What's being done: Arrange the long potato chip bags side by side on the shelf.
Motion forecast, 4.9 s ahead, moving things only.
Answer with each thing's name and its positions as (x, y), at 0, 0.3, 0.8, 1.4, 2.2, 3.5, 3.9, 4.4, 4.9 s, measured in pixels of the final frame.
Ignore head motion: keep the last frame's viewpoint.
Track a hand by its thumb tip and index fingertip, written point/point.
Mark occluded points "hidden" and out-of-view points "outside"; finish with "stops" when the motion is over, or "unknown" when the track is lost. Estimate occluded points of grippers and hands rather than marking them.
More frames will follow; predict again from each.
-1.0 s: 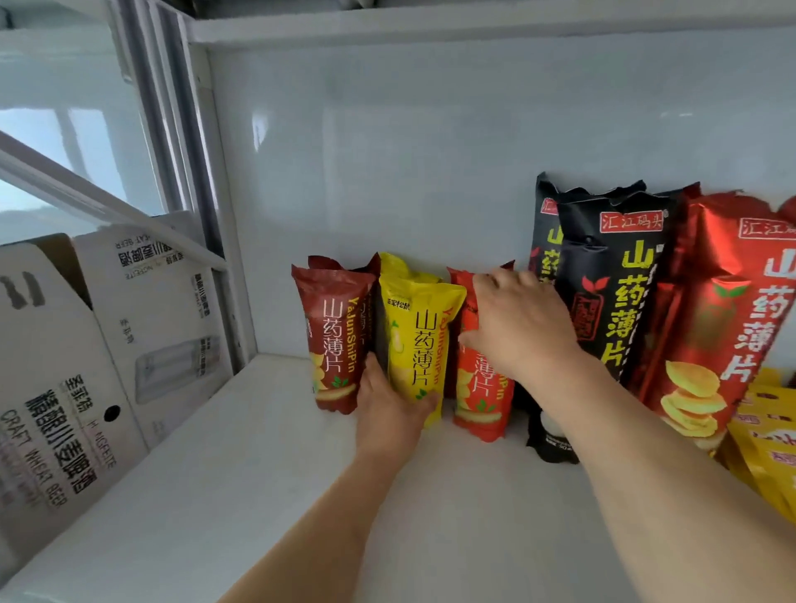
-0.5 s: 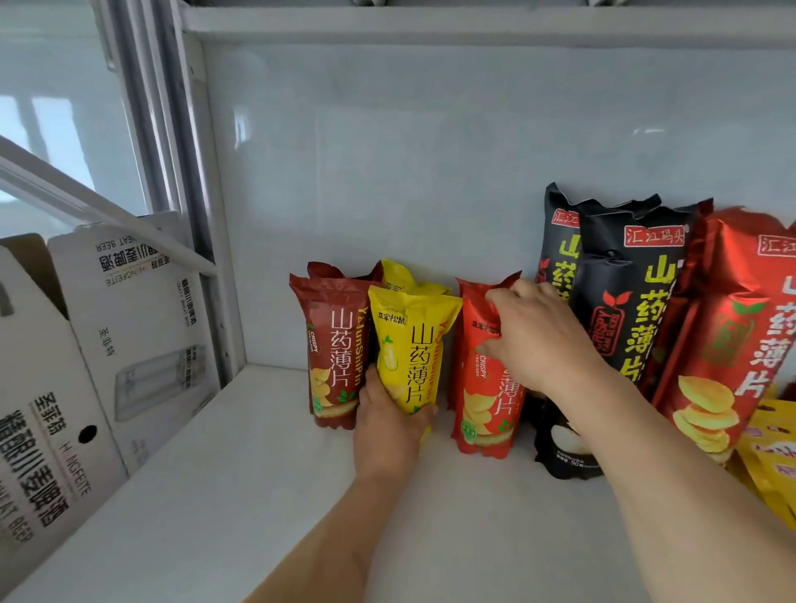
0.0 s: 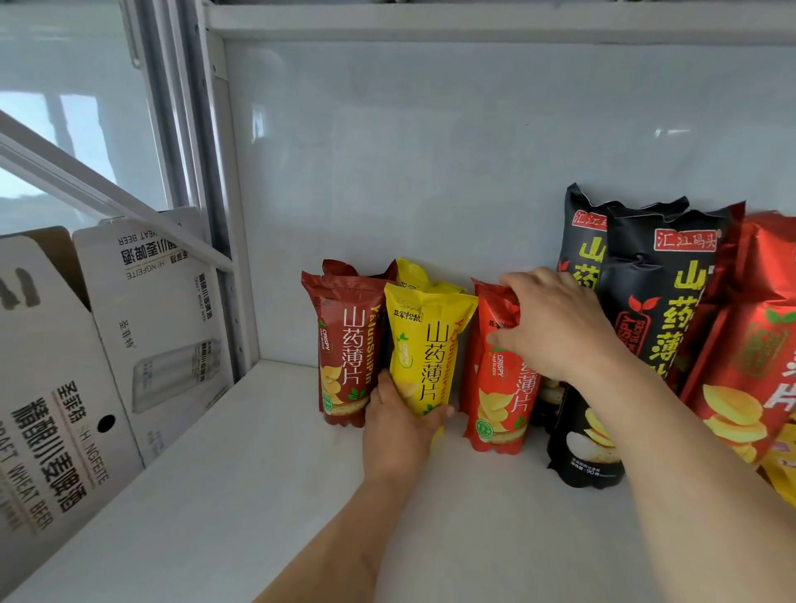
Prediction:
small yellow chip bag: (415, 274) (415, 274) (416, 278) (420, 282) (436, 288) (430, 282) stops
left hand: (451, 403)/(385, 364) (433, 372)/(376, 344) (379, 345)/(315, 332) (379, 355)/(305, 332) (369, 373)/(304, 344) (373, 394)/(317, 361) (361, 412)/(323, 371) (354, 415)/(321, 372) (352, 415)/(321, 377)
right hand: (481, 329)/(499, 274) (441, 265)/(454, 244) (400, 285)/(430, 283) (422, 294)/(420, 285) (371, 267)/(379, 260) (413, 248)/(431, 224) (387, 391)/(464, 343) (389, 416)/(452, 385) (380, 428)/(437, 395)

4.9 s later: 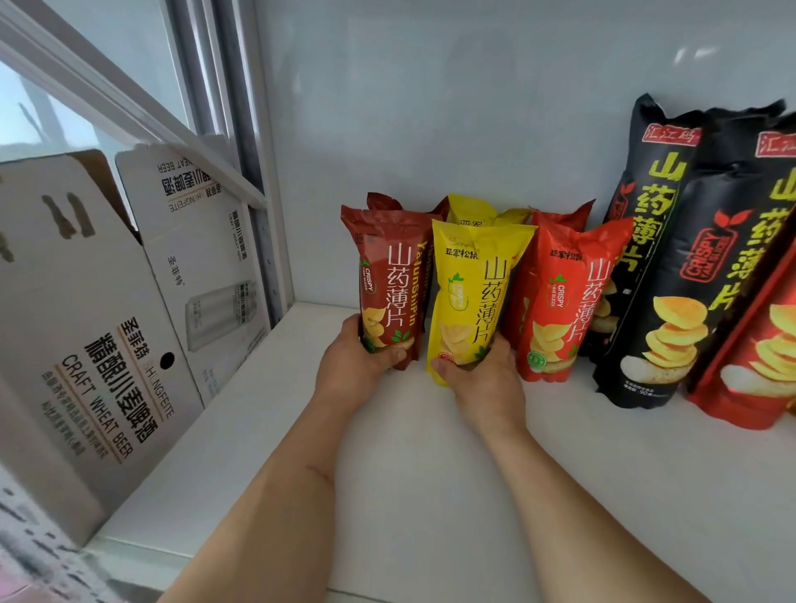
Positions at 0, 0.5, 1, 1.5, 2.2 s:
left hand: (405, 347)/(368, 313) (403, 343)/(344, 308) (486, 364)/(416, 320) (484, 359)/(440, 331) (472, 360)/(434, 332)
right hand: (433, 359)/(485, 327) (452, 358)/(503, 339) (513, 347)/(594, 332) (516, 357)/(587, 342) (515, 363)/(583, 350)

